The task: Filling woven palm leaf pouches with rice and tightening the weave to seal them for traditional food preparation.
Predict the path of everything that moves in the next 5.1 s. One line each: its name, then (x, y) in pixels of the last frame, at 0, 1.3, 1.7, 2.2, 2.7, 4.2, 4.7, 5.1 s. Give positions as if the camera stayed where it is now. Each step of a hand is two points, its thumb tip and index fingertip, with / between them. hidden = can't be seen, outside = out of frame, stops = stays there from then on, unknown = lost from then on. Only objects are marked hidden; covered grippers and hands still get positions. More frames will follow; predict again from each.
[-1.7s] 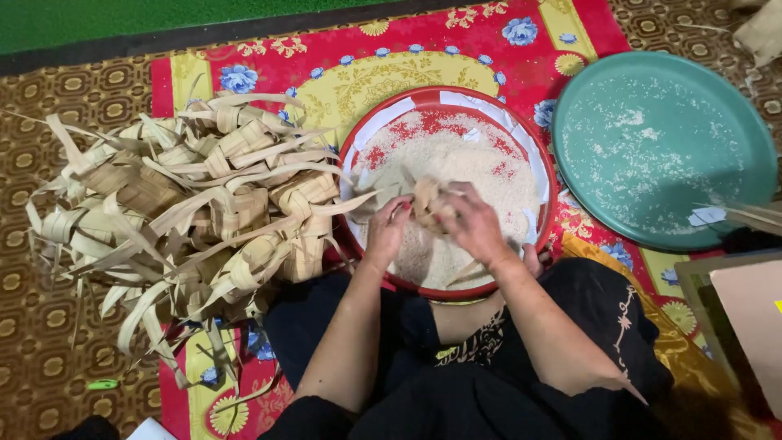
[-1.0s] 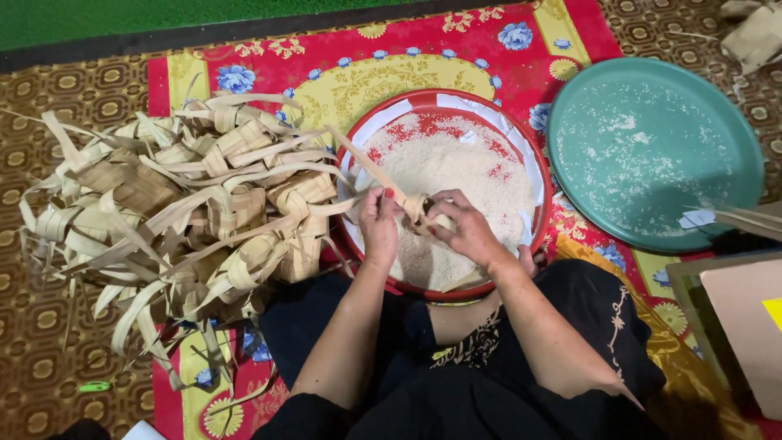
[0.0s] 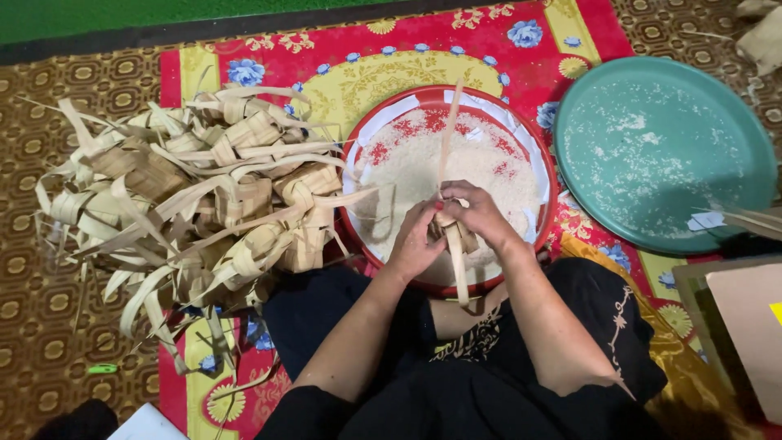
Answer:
woven palm leaf pouch: (450, 224) (435, 220) (442, 220) (431, 227) (430, 226) (419, 218) (321, 168) (192, 196)
left hand: (451, 239)/(443, 207) (435, 225)/(432, 195) (446, 228)/(442, 203) (420, 202)/(425, 213) (434, 210)/(440, 210) (417, 191)/(418, 199) (284, 135)/(296, 146) (158, 145)/(156, 163)
right hand: (442, 208)/(440, 202) (447, 264)/(433, 222) (447, 217)/(430, 217) (447, 220)/(446, 194) (418, 242)/(433, 202) (446, 228)/(454, 192) (458, 225)/(455, 198) (454, 229)/(449, 204)

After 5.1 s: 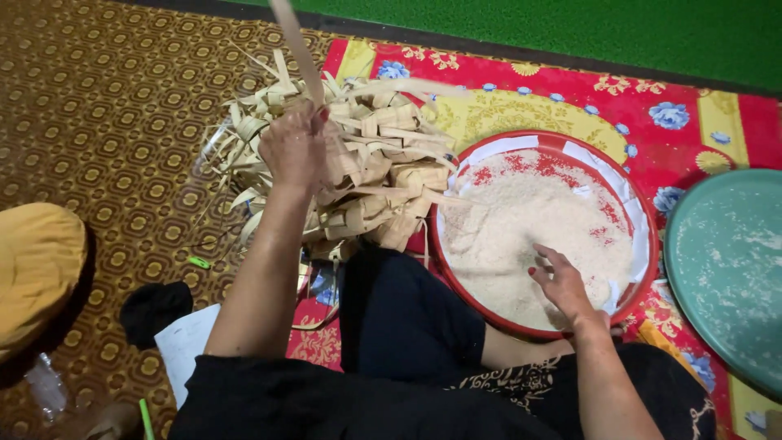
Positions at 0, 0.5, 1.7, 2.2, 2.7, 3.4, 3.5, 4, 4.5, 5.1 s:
woven palm leaf pouch: (330, 159) (337, 172) (323, 195) stops
woven palm leaf pouch: hidden hidden hidden hidden outside outside outside outside outside (509, 257)
left hand: (325, 113)/(318, 126) (334, 126)/(321, 131) (359, 285)/(332, 262) (339, 307)/(328, 291) (492, 230)/(483, 211) (502, 241)/(506, 221) (500, 242)/(505, 221) (499, 245)/(506, 226) (505, 251)/(513, 232) (499, 261)/(505, 251)
right hand: (532, 270)/(535, 246) (529, 271)/(535, 248) (536, 266)/(538, 242) (580, 275)/(580, 247) (735, 374)/(742, 346) outside outside outside outside (516, 260)/(522, 233)

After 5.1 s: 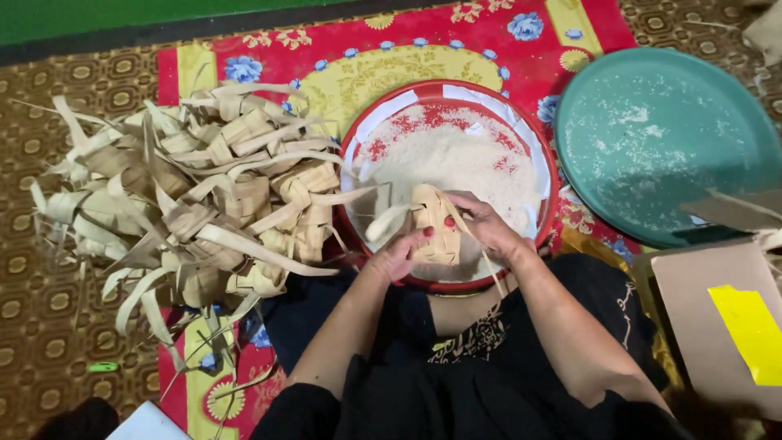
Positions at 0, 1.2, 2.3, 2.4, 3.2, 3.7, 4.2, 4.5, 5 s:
woven palm leaf pouch: (435, 226) (430, 218) (432, 223) (431, 218) (396, 181) (391, 161) (423, 195) (425, 214) (428, 216)
left hand: (428, 230)/(430, 216) (446, 248)/(421, 189) (453, 232)/(436, 185) (450, 231)/(438, 189) (400, 190)/(381, 162) (393, 178)/(376, 160) (437, 211)/(435, 177) (448, 224)/(435, 185) (453, 226)/(433, 191)
right hand: (442, 225)/(440, 195) (446, 238)/(437, 230) (438, 199)/(430, 194) (455, 189)/(444, 180) (498, 164)/(522, 145) (421, 182)/(418, 169) (498, 185)/(497, 169) (476, 192)/(466, 194) (495, 129)/(478, 140)

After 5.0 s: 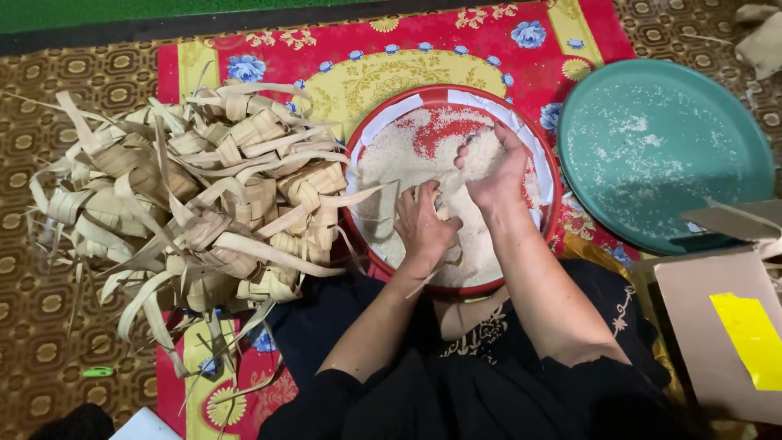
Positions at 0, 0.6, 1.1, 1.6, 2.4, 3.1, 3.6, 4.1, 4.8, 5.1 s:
right hand: (502, 125)/(485, 135) (486, 141)/(463, 150) (482, 204)/(466, 205) (500, 125)/(485, 135) (480, 211)/(467, 218) (514, 107)/(493, 124) (520, 158)/(503, 154) (499, 160)/(482, 164) (493, 134)/(467, 145) (489, 189)/(475, 205)

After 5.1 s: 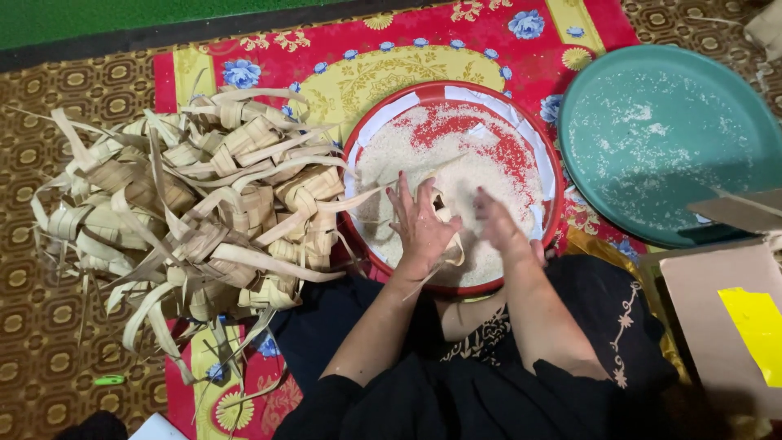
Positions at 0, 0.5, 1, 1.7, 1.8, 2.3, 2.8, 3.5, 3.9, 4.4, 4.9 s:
right hand: (484, 184)/(470, 200) (486, 143)/(472, 150) (486, 109)/(468, 125) (470, 185)/(450, 190) (476, 184)/(459, 187) (494, 108)/(473, 121) (481, 128)/(457, 137) (489, 174)/(466, 179) (491, 115)/(469, 130) (510, 136)/(487, 135) (469, 189)/(453, 194)

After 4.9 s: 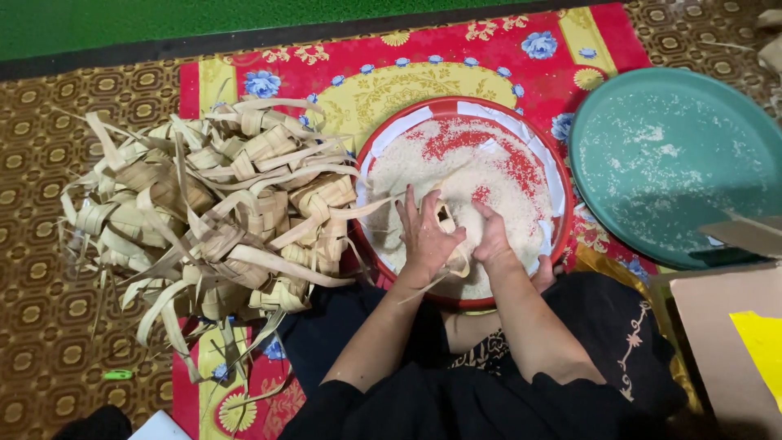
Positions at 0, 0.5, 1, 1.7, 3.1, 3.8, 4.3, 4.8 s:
right hand: (479, 199)/(463, 204) (498, 124)/(481, 133) (490, 145)/(470, 157) (494, 167)/(476, 172) (490, 181)/(472, 184) (477, 140)/(460, 154) (461, 210)/(451, 223) (488, 148)/(476, 162)

